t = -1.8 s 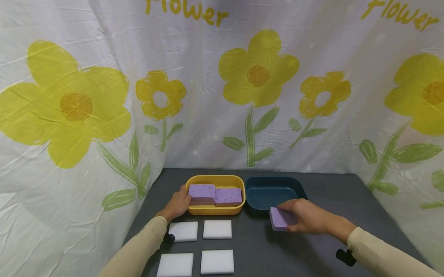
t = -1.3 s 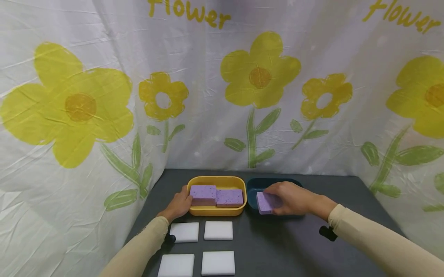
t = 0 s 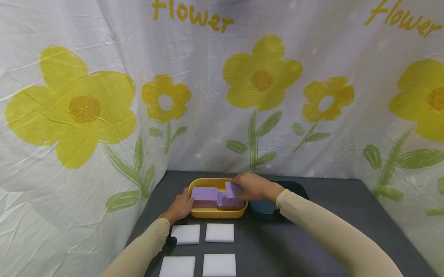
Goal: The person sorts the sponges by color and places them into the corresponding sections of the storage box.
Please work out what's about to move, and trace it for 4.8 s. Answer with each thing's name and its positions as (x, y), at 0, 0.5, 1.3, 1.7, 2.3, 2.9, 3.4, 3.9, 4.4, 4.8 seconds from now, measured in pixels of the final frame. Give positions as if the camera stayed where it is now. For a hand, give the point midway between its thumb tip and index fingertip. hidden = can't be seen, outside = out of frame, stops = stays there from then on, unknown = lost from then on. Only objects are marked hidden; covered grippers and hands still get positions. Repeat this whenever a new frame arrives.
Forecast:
purple sponge: (235, 190) (230, 194) (227, 197) (226, 196) (232, 195) stops
white sponge: (219, 265) (219, 265) (219, 265) (219, 265) (219, 265) (219, 265) (219, 265) (219, 265) (229, 267) (230, 270)
left hand: (188, 193) (188, 193) (188, 193) (188, 193) (186, 188) (198, 178) (223, 212) (226, 256) (222, 270) (225, 275)
right hand: (229, 191) (223, 193) (221, 198) (221, 197) (234, 187) (273, 182) (292, 183) (300, 187) stops

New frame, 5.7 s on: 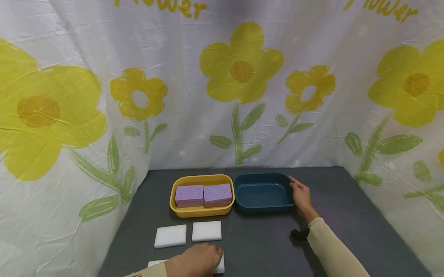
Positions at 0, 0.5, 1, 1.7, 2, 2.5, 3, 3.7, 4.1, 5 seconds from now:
white sponge: (219, 263) (231, 239) (256, 196) (272, 188) (275, 193) stops
left hand: (213, 266) (227, 241) (253, 199) (268, 188) (272, 192) (273, 197) (274, 197) (274, 191) (274, 189) (262, 198)

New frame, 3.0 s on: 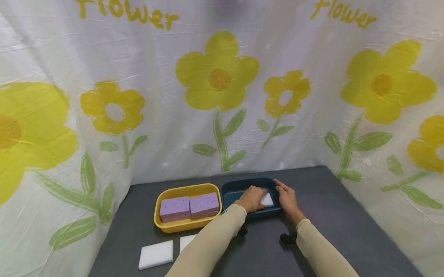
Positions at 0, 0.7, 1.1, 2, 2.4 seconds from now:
left hand: (262, 201) (261, 195) (260, 193) (249, 204) (230, 223)

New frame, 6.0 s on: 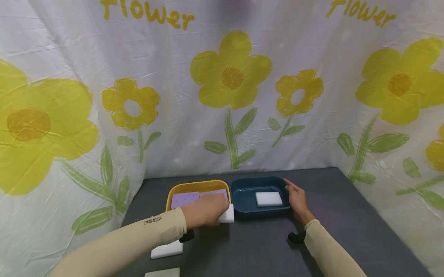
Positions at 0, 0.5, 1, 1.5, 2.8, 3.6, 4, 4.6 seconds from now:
white sponge: (227, 214) (241, 194) (248, 193) (252, 193) (251, 199) (252, 199) (248, 200) (248, 200)
left hand: (218, 216) (233, 197) (240, 194) (244, 194) (243, 201) (248, 199) (244, 198) (235, 209)

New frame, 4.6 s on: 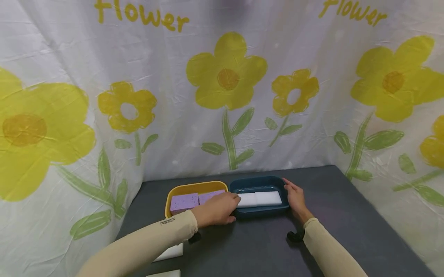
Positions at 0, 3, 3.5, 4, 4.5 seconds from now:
white sponge: (164, 274) hidden hidden (216, 239) (234, 214)
left hand: (234, 209) outside unknown

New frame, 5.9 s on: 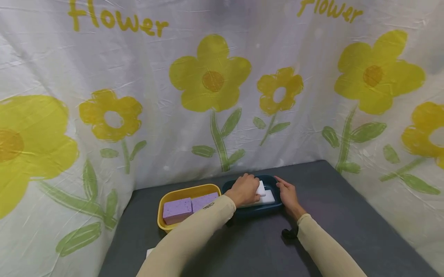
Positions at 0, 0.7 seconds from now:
white sponge: (259, 189) (268, 192)

